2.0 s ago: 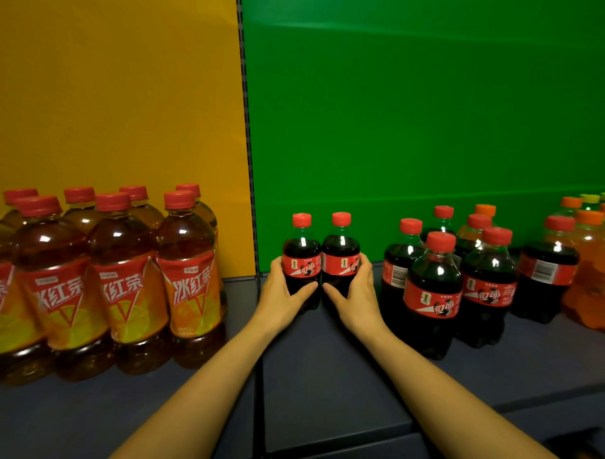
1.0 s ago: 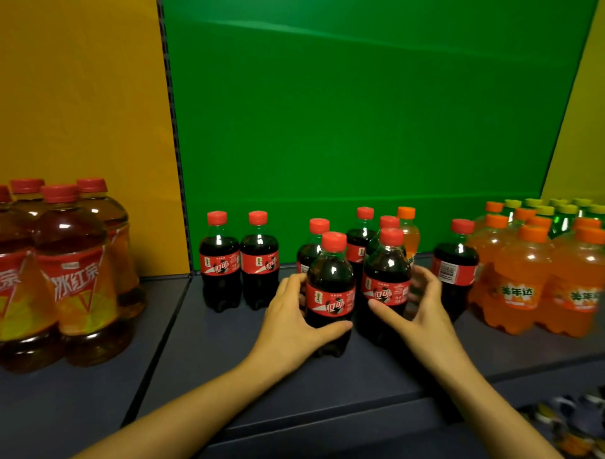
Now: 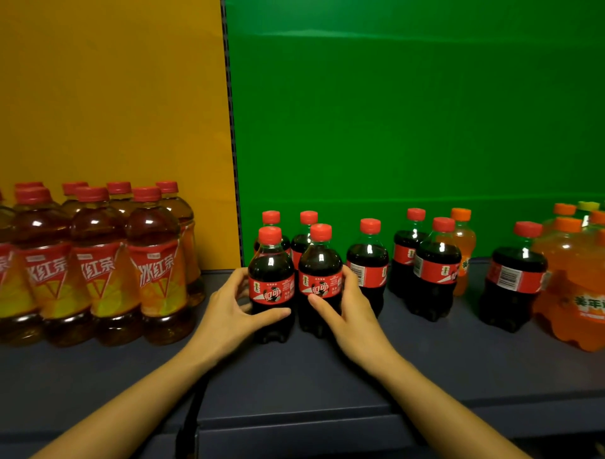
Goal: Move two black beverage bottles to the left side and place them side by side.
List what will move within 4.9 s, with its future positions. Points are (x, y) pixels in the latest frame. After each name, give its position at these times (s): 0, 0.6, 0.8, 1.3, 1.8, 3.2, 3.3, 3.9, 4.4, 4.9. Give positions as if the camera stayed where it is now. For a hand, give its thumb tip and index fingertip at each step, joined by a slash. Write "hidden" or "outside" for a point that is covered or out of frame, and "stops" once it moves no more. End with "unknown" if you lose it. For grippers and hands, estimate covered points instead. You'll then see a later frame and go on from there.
small cola bottle with red cap: (368, 268) (368, 268) (368, 268) (368, 268) (367, 269) (342, 248) stops
small cola bottle with red cap: (409, 253) (409, 253) (409, 253) (409, 253) (410, 251) (378, 253) (378, 245) stops
small cola bottle with red cap: (436, 269) (436, 269) (436, 269) (436, 269) (436, 269) (436, 269) (436, 269) (436, 268) (427, 273) (388, 275)
small cola bottle with red cap: (514, 276) (514, 276) (514, 276) (514, 276) (514, 276) (514, 276) (514, 276) (514, 276) (515, 277) (446, 275)
left hand: (291, 314)/(271, 268) (289, 303)/(264, 263) (286, 284)/(258, 240) (402, 248)/(365, 192) (389, 268)/(366, 228) (375, 226)/(365, 189) (409, 221)/(393, 194) (473, 288)/(424, 251) (447, 297)/(427, 259) (412, 297)/(384, 254)
right hand: (307, 293)/(326, 257) (305, 290)/(325, 247) (329, 292)/(332, 257) (420, 187)/(419, 176) (406, 234)/(412, 227) (377, 207)/(383, 211) (395, 198)/(396, 202) (491, 226)/(502, 197) (490, 298)/(519, 256) (417, 294)/(448, 262)

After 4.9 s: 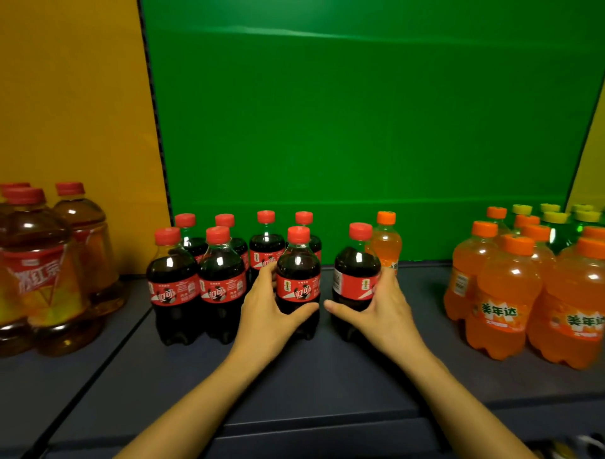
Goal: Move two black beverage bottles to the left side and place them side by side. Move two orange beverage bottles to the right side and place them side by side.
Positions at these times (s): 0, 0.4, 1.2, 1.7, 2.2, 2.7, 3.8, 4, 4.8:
small cola bottle with red cap: (298, 282) (281, 279) (272, 280) stops
small cola bottle with red cap: (356, 281) (324, 276) (316, 277) (314, 277) stops
orange soda bottle: (384, 252) (384, 252) (384, 252) (384, 252) (384, 252) (384, 252) (368, 255) (368, 255) (367, 247)
orange soda bottle: (471, 272) (471, 272) (471, 272) (471, 272) (471, 272) (471, 272) (418, 256) (414, 256) (406, 255)
left hand: (318, 305)/(293, 260) (300, 296)/(261, 243) (216, 317)/(175, 267) (207, 308)/(183, 266) (254, 260)/(251, 246) (405, 259)/(369, 213) (385, 265)/(360, 243) (385, 264)/(360, 241) (386, 256)/(358, 218)
right hand: (325, 302)/(362, 267) (298, 285)/(331, 262) (285, 300)/(318, 252) (285, 296)/(314, 254) (374, 247)/(371, 233) (463, 227)/(449, 215) (400, 239)/(408, 231) (415, 246)/(401, 230) (413, 214)/(420, 211)

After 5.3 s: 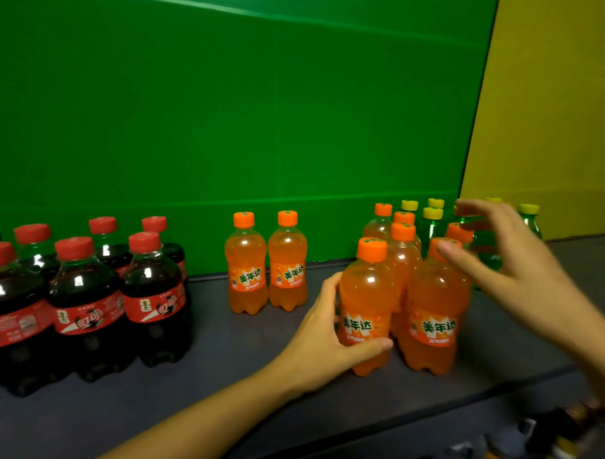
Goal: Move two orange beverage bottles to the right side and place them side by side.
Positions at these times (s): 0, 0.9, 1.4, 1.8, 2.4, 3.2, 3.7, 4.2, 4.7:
orange soda bottle: (367, 308) (258, 278) (245, 284) (246, 285) (252, 284) stops
orange soda bottle: (436, 308) (325, 266) (301, 280) (295, 280) (300, 279) stops
orange soda bottle: (380, 238) (380, 238) (380, 238) (380, 238) (380, 238) (380, 232) (362, 246) (337, 257) (331, 254)
orange soda bottle: (404, 248) (404, 248) (404, 248) (404, 248) (411, 250) (421, 253) (416, 254) (370, 248) (360, 250)
left hand: (390, 341)/(361, 269) (294, 300)/(257, 269) (275, 301)/(243, 275) (277, 305)/(234, 268) (319, 258)/(310, 233) (380, 229)/(381, 216) (372, 231)/(364, 217) (341, 236)/(338, 219) (343, 244)/(332, 219)
right hand: (440, 246)/(446, 204) (300, 277)/(318, 251) (281, 290)/(298, 263) (279, 291)/(295, 272) (366, 235)/(358, 224) (409, 246)/(392, 229) (408, 253)/(388, 228) (376, 238)/(361, 222) (367, 239)/(348, 214)

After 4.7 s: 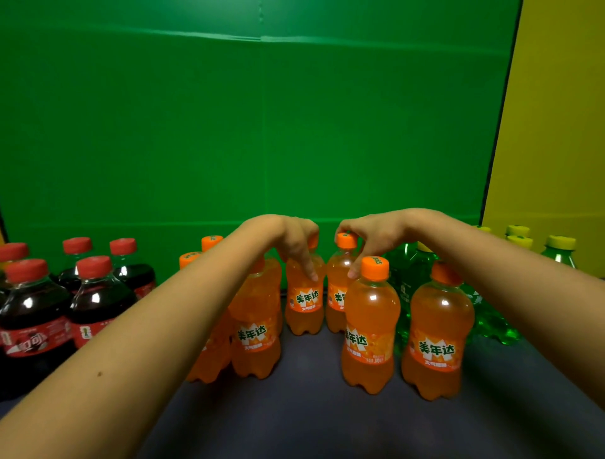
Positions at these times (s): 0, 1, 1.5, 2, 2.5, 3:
orange soda bottle: (203, 331) (203, 331) (203, 331) (201, 325) (198, 319) (208, 315)
orange soda bottle: (304, 286) (303, 272) stops
orange soda bottle: (370, 326) (364, 326) (322, 315) (316, 314) stops
orange soda bottle: (438, 331) (438, 330) (372, 303) (366, 309) (364, 308) (361, 308)
left hand: (320, 275)/(315, 245) (392, 322)/(367, 277) (352, 301)/(317, 249) (269, 296)/(203, 235) (245, 344)/(210, 274) (248, 325)/(208, 268)
right hand: (351, 269)/(335, 240) (417, 339)/(438, 272) (356, 309)/(376, 255) (347, 313)/(371, 263) (341, 342)/(353, 270) (337, 339)/(353, 270)

